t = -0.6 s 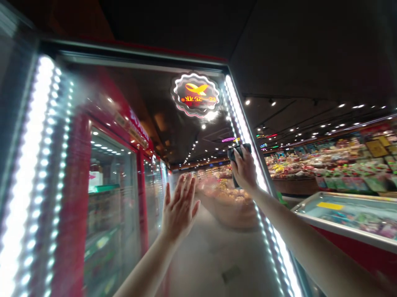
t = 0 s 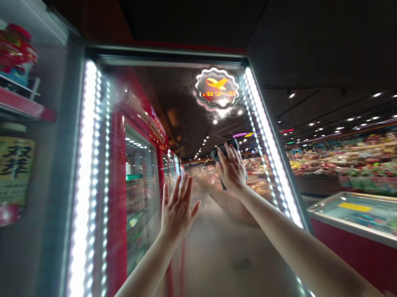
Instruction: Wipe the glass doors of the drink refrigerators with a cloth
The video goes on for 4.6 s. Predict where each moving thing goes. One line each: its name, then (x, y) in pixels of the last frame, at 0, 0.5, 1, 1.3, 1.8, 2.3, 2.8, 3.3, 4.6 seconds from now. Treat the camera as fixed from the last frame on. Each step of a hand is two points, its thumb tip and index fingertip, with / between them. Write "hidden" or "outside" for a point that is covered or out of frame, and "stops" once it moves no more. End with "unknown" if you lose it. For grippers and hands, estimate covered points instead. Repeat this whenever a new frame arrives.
dark grey cleaning cloth: (226, 155) (209, 161) (209, 167) (166, 220) (129, 233) (112, 219) (86, 208) (98, 208) (131, 285)
left hand: (198, 200)/(193, 179) (173, 218)/(164, 196) (150, 240)/(135, 218) (143, 259)/(124, 237) (122, 287)/(104, 264) outside/(89, 283) outside outside outside/(80, 296)
right hand: (219, 163)/(218, 149) (201, 168)/(198, 153) (201, 174)/(199, 159) (162, 241)/(145, 232) (125, 254)/(101, 250) (96, 246)/(80, 236) (73, 235)/(44, 233) (87, 235)/(62, 226) outside

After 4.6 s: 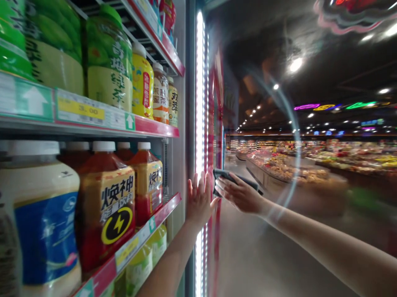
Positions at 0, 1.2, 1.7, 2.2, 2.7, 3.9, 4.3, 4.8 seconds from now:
dark grey cleaning cloth: (231, 181) (342, 137) outside outside outside (352, 185) (340, 205) (299, 213)
left hand: (217, 196)/(209, 175) (252, 190)/(252, 168) (274, 192)/(281, 171) (310, 195)/(325, 172) (325, 197)/(349, 174) (278, 197)/(292, 179) (262, 202)/(273, 184) (249, 208)/(259, 190)
right hand: (226, 194)/(214, 188) (316, 156)/(318, 138) (383, 173)/outside outside outside (335, 192)/(346, 179) (323, 211)/(329, 197) (294, 221)/(288, 209)

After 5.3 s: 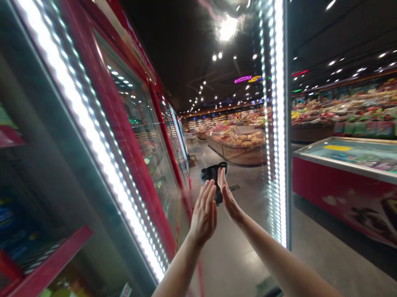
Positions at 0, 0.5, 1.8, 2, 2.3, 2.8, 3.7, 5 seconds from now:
dark grey cleaning cloth: (214, 177) (232, 177) (171, 217) (158, 197) (158, 232) (134, 232) (152, 235) (217, 215)
left hand: (212, 203)/(212, 186) (241, 185)/(246, 174) (185, 216)/(175, 206) (178, 202)/(168, 190) (169, 236)/(159, 223) (147, 236)/(146, 219) (162, 242)/(160, 226) (225, 223)/(229, 212)
right hand: (221, 187)/(220, 169) (258, 174)/(253, 162) (247, 186)/(243, 174) (228, 195)/(220, 188) (224, 197)/(215, 190) (226, 201)/(217, 193) (226, 204)/(217, 194) (262, 214)/(253, 206)

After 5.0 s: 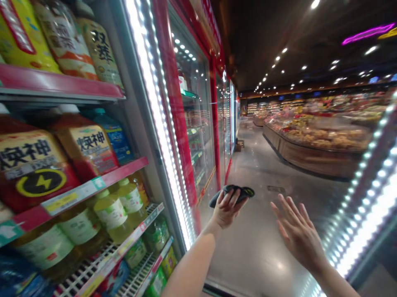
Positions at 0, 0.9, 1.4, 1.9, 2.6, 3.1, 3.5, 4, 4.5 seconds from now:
dark grey cleaning cloth: (231, 195) (263, 170) (297, 191) (332, 195) (319, 221) (276, 214) (243, 223) (226, 220) (208, 220)
left hand: (237, 205)/(245, 199) (264, 184)/(277, 172) (297, 203)/(323, 201) (336, 210)/(364, 203) (333, 234)/(355, 233) (282, 223)/(289, 211) (252, 229)/(248, 218) (233, 220)/(220, 212) (214, 217)/(201, 211)
right hand: (284, 221)/(274, 206) (333, 235)/(308, 214) (365, 247)/(339, 228) outside/(375, 235) outside/(378, 236) (350, 250)/(330, 232) (320, 239)/(304, 224) (284, 228)/(274, 213) (270, 235)/(262, 217)

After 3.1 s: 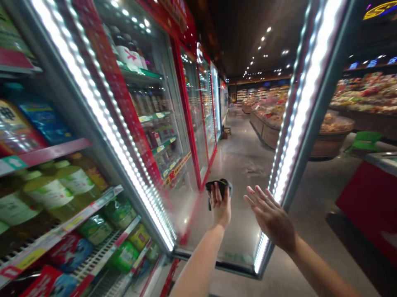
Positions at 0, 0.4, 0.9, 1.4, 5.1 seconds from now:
dark grey cleaning cloth: (219, 189) (191, 199) (176, 198) (163, 200) (156, 203)
left hand: (225, 196)/(226, 185) (202, 203)/(193, 194) (184, 198)/(171, 192) (169, 197)/(156, 193) (162, 205)/(159, 200)
right hand: (258, 208)/(244, 196) (239, 203)/(226, 193) (218, 199)/(206, 186) (204, 205)/(192, 191) (215, 230)/(207, 227)

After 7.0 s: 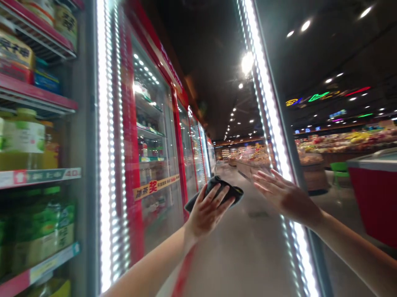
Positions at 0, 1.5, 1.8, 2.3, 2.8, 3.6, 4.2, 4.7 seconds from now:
dark grey cleaning cloth: (215, 193) (263, 196) (258, 169) (227, 169) (200, 183) (197, 201) (148, 198) (121, 197)
left hand: (223, 206)/(237, 197) (274, 207)/(290, 200) (271, 181)/(282, 166) (241, 178)/(241, 160) (214, 192)/(215, 176) (207, 216)/(213, 201) (162, 209)/(157, 194) (135, 206)/(129, 192)
right hand: (268, 191)/(252, 186) (311, 173)/(294, 158) (309, 173)/(295, 157) (299, 183)/(282, 169) (274, 192)/(257, 179) (236, 200)/(221, 187) (216, 209)/(201, 195) (215, 216)/(200, 202)

